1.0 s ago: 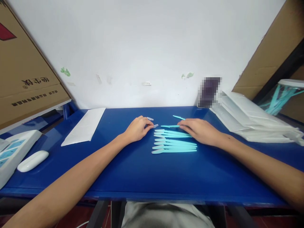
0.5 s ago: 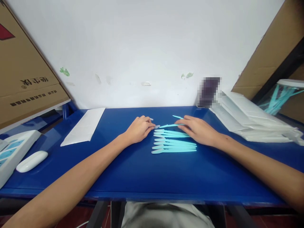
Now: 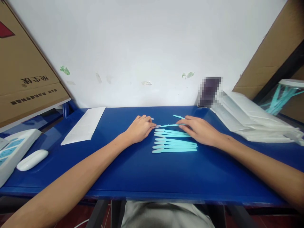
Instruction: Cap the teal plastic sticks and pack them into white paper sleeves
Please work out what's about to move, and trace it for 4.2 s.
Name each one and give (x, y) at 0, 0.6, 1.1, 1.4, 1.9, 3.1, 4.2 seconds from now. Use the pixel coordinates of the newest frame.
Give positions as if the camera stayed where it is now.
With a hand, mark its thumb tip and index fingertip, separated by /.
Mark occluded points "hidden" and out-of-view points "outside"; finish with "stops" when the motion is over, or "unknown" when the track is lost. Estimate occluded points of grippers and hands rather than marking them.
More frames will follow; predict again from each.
teal plastic stick: (181, 117) (181, 117) (181, 117) (181, 117) (181, 117) (180, 119) (171, 125)
right hand: (181, 125)/(176, 125) (181, 125)/(176, 125) (176, 127)/(170, 126) (177, 127)/(170, 125) (178, 125)/(172, 125) (189, 121)/(188, 123) (182, 124)/(179, 125)

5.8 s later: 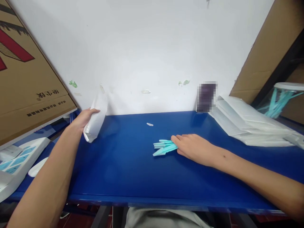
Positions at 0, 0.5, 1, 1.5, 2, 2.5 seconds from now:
white paper sleeve: (96, 117) (116, 121) (142, 127) (135, 121) (149, 124) (128, 118)
bunch of teal plastic sticks: (170, 147) (164, 147) (171, 141) (172, 136) (180, 136) hidden
right hand: (178, 148)/(176, 146) (170, 152)/(169, 150) (174, 143)/(179, 144) (178, 138)/(179, 138) (175, 140)/(176, 138) (146, 107)/(147, 106)

